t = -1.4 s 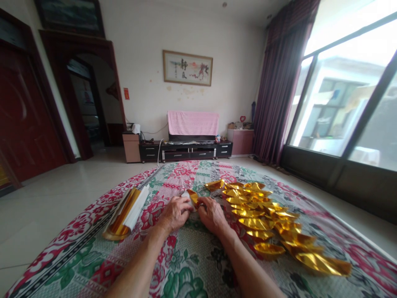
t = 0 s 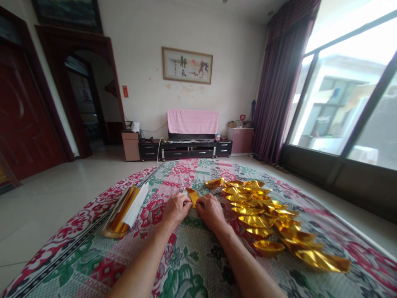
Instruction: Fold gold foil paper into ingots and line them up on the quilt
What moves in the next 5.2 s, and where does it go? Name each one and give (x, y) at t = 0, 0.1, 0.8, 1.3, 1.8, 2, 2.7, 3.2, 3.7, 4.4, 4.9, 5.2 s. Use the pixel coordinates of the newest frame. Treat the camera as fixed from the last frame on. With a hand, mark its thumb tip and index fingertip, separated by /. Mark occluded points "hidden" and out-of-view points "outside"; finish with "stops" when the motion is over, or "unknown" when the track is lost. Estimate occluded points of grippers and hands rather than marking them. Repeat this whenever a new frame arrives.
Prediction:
left hand: (190, 202)/(190, 204) (190, 203)/(189, 204) (189, 202)/(188, 204) (190, 202)/(189, 201) (190, 202)/(189, 204) (190, 202)/(189, 204) (190, 203)/(189, 205) (190, 203)/(189, 205) (186, 201)/(188, 201) (182, 203)/(186, 204) (177, 200)/(183, 197) (172, 199)/(181, 196)

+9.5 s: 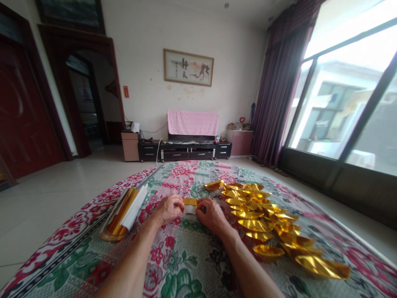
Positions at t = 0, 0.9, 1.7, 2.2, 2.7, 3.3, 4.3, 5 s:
left hand: (178, 208)/(184, 210) (179, 207)/(185, 208) (179, 210)/(185, 204) (180, 206)/(185, 207) (181, 203)/(186, 203) (181, 200)/(185, 197) (181, 201)/(183, 201) (178, 200)/(184, 201)
right hand: (199, 210)/(197, 212) (204, 213)/(197, 211) (201, 205)/(198, 206) (202, 212)/(197, 208) (200, 205)/(198, 210) (200, 200)/(199, 208) (200, 201)/(198, 203) (200, 202)/(199, 202)

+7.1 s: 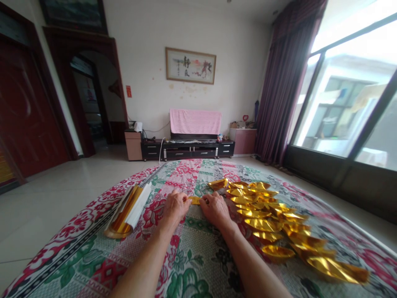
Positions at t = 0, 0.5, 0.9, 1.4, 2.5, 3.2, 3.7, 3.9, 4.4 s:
left hand: (189, 200)/(187, 201) (188, 200)/(187, 200) (189, 200)/(187, 201) (188, 200)/(187, 201) (189, 200)/(187, 200) (183, 199)/(186, 198) (180, 199)/(185, 199) (186, 199)/(185, 200) (185, 199)/(186, 199)
right hand: (203, 199)/(203, 203) (204, 202)/(202, 201) (208, 201)/(202, 203) (211, 200)/(203, 201) (202, 200)/(198, 198) (200, 201)/(197, 202) (202, 200)/(196, 203) (198, 200)/(197, 202) (202, 200)/(197, 202)

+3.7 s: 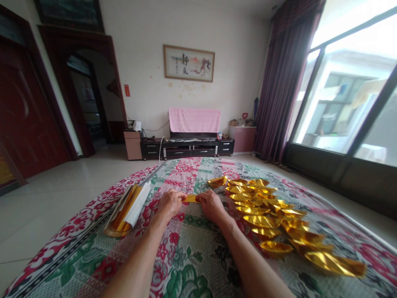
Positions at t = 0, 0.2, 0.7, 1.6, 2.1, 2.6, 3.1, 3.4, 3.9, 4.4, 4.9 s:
gold foil paper sheet: (191, 199) (191, 198) (191, 198) (192, 199) (193, 198) (190, 196) (195, 196) (194, 194) (194, 193) (195, 190) (196, 190)
left hand: (179, 197)/(185, 197) (185, 197)/(185, 198) (185, 197)/(186, 197) (185, 197)/(189, 194) (185, 197)/(188, 195) (181, 194)/(185, 188) (188, 195)/(191, 191) (188, 195)/(190, 192) (189, 194)/(191, 191) stops
right hand: (202, 198)/(196, 201) (198, 198)/(196, 199) (201, 197)/(196, 200) (201, 198)/(197, 202) (203, 200)/(199, 197) (201, 198)/(195, 198) (203, 196)/(197, 194) (204, 192)/(199, 191) (204, 189)/(201, 189) (204, 186)/(203, 186) (206, 185)/(204, 185)

